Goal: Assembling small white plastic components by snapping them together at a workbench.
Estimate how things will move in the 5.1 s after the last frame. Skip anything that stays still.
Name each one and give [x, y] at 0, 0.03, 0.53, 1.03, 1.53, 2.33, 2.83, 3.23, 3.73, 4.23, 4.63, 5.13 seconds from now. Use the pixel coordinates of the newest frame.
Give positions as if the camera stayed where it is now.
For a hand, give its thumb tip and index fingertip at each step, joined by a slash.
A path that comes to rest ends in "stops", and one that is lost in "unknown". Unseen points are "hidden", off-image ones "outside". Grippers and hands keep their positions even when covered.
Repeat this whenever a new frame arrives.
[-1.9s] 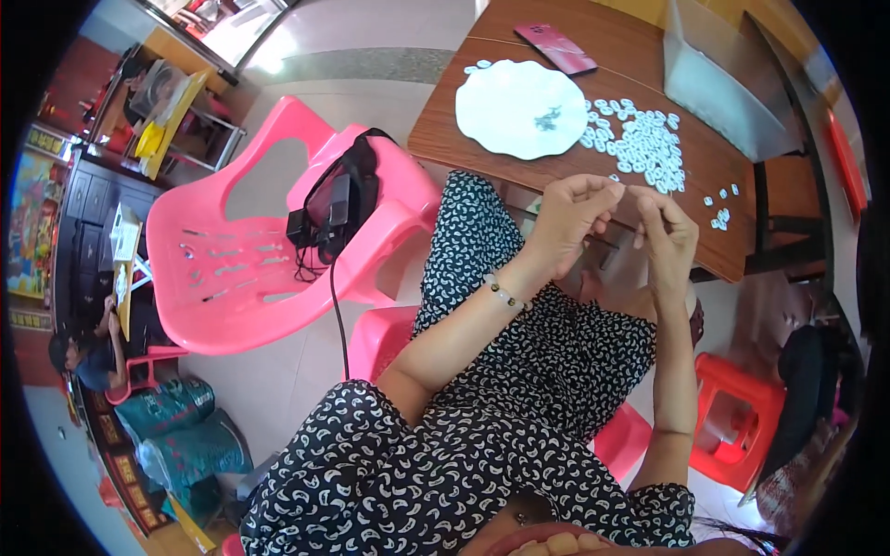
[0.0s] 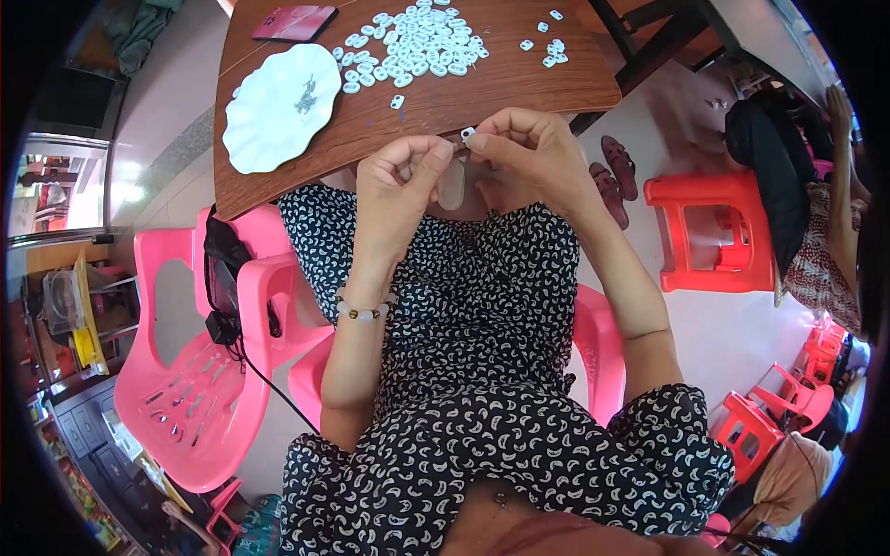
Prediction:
small white rectangular plastic insert: [469, 135] [469, 136] [466, 144] [464, 146] [464, 148] [469, 138] [465, 147] [466, 146] [463, 149] [455, 159] [456, 168] [459, 173]
white oval plastic shell: hidden hidden hidden hidden hidden [433, 155] [438, 152] [442, 154] [443, 155] [444, 161] [449, 163] [453, 170]
left hand: [448, 148]/[452, 149] [449, 148]/[452, 149] [451, 153]/[454, 153] [453, 154]/[456, 154] [455, 155]/[458, 157] [431, 151]/[438, 144] [428, 155]/[438, 143] [432, 158]/[440, 144] [436, 158]/[442, 144] [430, 160]/[442, 148] [432, 154]/[451, 154] [434, 156]/[451, 174]
right hand: [481, 141]/[476, 143] [481, 140]/[476, 143] [475, 146]/[476, 150] [475, 147]/[476, 152] [476, 150]/[476, 156] [480, 141]/[476, 144] [475, 148]/[474, 152] [477, 147]/[476, 153] [473, 150]/[475, 153] [457, 170]/[471, 174] [461, 181]/[468, 163] [458, 194]/[440, 151]

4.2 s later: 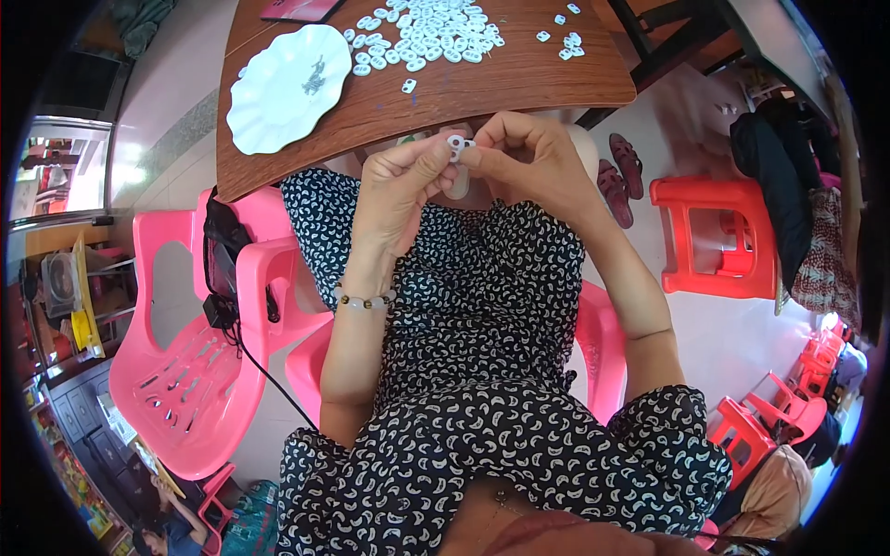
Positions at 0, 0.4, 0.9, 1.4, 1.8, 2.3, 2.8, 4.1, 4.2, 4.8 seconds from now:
small white rectangular plastic insert: [466, 146] [467, 155] [470, 160] [473, 166] [475, 168] [474, 169] [480, 163] outside hidden hidden
white oval plastic shell: [455, 147] [460, 150] [464, 156] [467, 163] [470, 164] [471, 167] [479, 161] outside hidden hidden
left hand: [440, 145]/[453, 134] [443, 139]/[462, 141] [445, 141]/[462, 161] [449, 148]/[465, 169] [446, 155]/[464, 173] [449, 160]/[465, 175] [459, 166]/[473, 175] [394, 105]/[412, 111] [365, 113]/[382, 118] [386, 107]/[404, 114]
right hand: [468, 157]/[481, 162] [473, 168]/[480, 151] [469, 181]/[452, 136] [470, 187]/[452, 144] [467, 193]/[454, 151] [463, 192]/[442, 150] [467, 182]/[450, 149] outside outside [421, 5]/[419, 0]

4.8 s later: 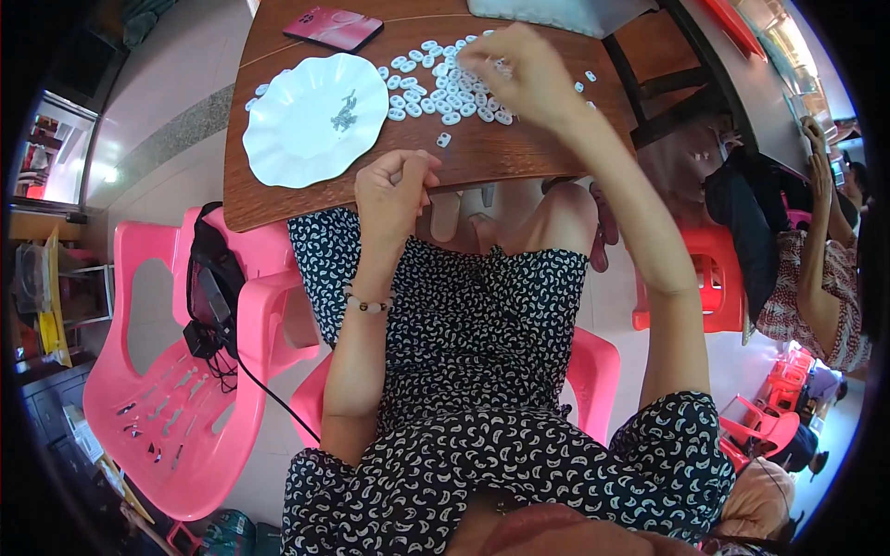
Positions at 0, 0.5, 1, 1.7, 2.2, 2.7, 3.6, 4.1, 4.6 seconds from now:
small white rectangular plastic insert: hidden hidden hidden hidden [520, 92] [520, 96] [498, 190] [512, 181] [525, 173]
right hand: [470, 60]/[467, 55] [463, 87]/[449, 79] [494, 108]/[478, 98] [538, 108]/[529, 100] [532, 114]/[525, 101] [524, 98]/[524, 93] [511, 194]/[506, 184] [511, 203]/[507, 190] [528, 182]/[521, 181]

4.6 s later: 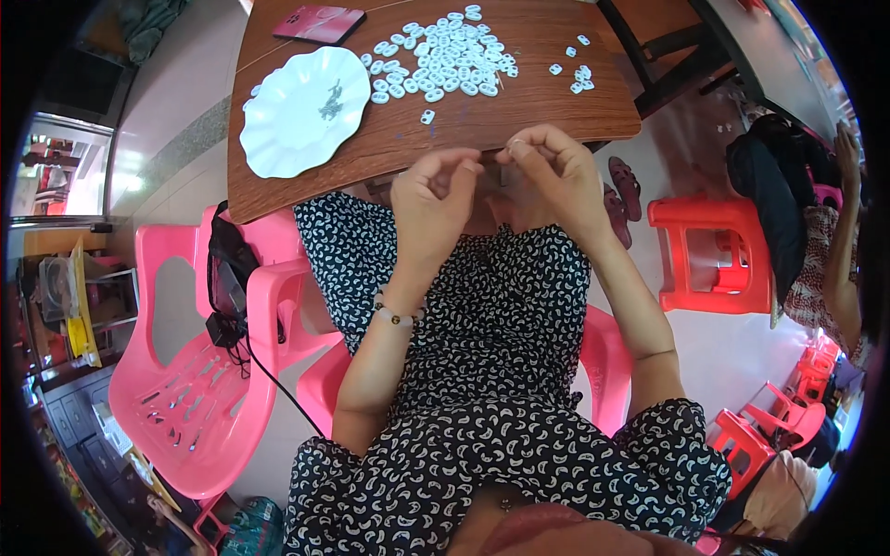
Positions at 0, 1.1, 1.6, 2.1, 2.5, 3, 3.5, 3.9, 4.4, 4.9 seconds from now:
small white rectangular plastic insert: [512, 143] [519, 147] [517, 148] [512, 161] [507, 172] hidden hidden hidden [500, 166] [499, 171]
left hand: [469, 162]/[474, 159] [336, 77]/[327, 83] [327, 75]/[322, 81] [438, 110]/[442, 108] [467, 155]/[473, 153] [466, 167]/[473, 165] [473, 173]/[485, 177] [475, 175]/[486, 182] [475, 175]/[484, 177] [479, 175]/[488, 175]
right hand: [515, 152]/[509, 152] [520, 153]/[517, 152] [519, 153]/[515, 154] [525, 160]/[518, 148] [504, 182]/[505, 165] [498, 188]/[502, 174] [500, 187]/[503, 178] [503, 187]/[504, 176] [511, 172]/[502, 163] [510, 172]/[504, 171]

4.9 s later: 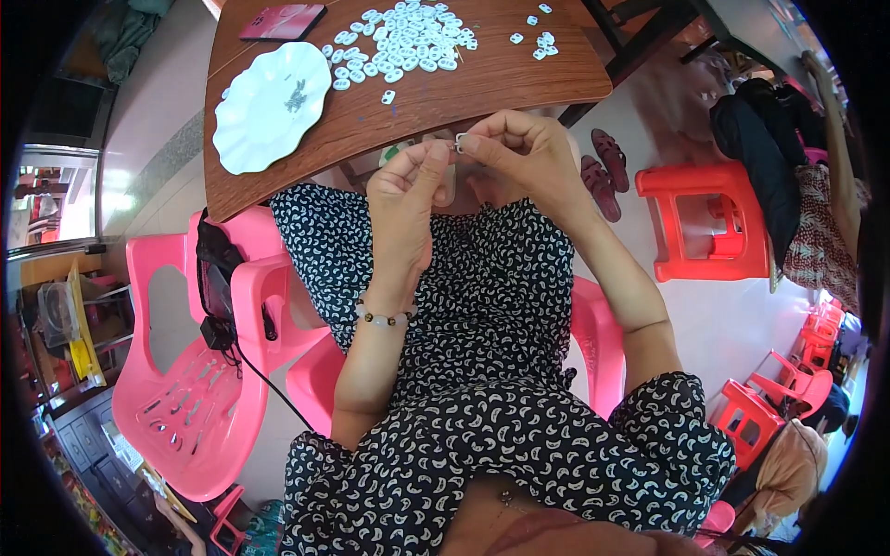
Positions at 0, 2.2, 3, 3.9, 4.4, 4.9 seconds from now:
small white rectangular plastic insert: [462, 142] [463, 146] [459, 155] [492, 113] [493, 112] [485, 121]
white oval plastic shell: hidden hidden hidden [445, 63] [432, 55] [449, 92]
left hand: [441, 146]/[452, 147] [430, 145]/[453, 152] [444, 154]/[454, 156] [446, 71]/[443, 56] [434, 57]/[429, 58] [471, 118]/[477, 111]
right hand: [472, 141]/[468, 142] [474, 141]/[470, 151] [466, 153]/[466, 161] [501, 114]/[497, 119] [502, 112]/[497, 118] [500, 117]/[485, 125]

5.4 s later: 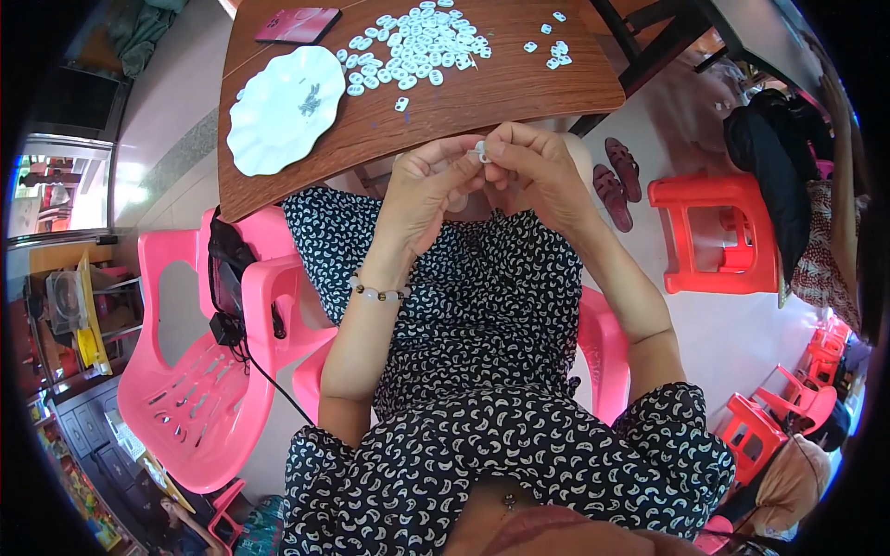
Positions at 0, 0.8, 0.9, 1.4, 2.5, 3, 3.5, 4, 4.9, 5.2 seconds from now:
small white rectangular plastic insert: [485, 153] [485, 154] [483, 156] [482, 156] [474, 168] [474, 174] [496, 165] [475, 176] [476, 184] [484, 185]
white oval plastic shell: [480, 147] [457, 151] [457, 153] [458, 153] [464, 168] [468, 173] [491, 165] [468, 173] [472, 181] [481, 182]
left hand: [472, 156]/[482, 144] [442, 155]/[458, 149] [442, 156]/[458, 150] [449, 158]/[455, 144] [449, 172]/[460, 155] [449, 172]/[464, 175] [477, 168]/[487, 186] [441, 163]/[465, 184] [453, 182]/[468, 187] [462, 186]/[480, 187]
right hand: [497, 143]/[486, 160] [493, 149]/[498, 166] [491, 151]/[498, 169] [488, 154]/[495, 165] [478, 171]/[473, 163] [475, 183]/[450, 158] [494, 176]/[479, 152] [476, 189]/[457, 162] [475, 202]/[444, 170] [471, 200]/[451, 175]

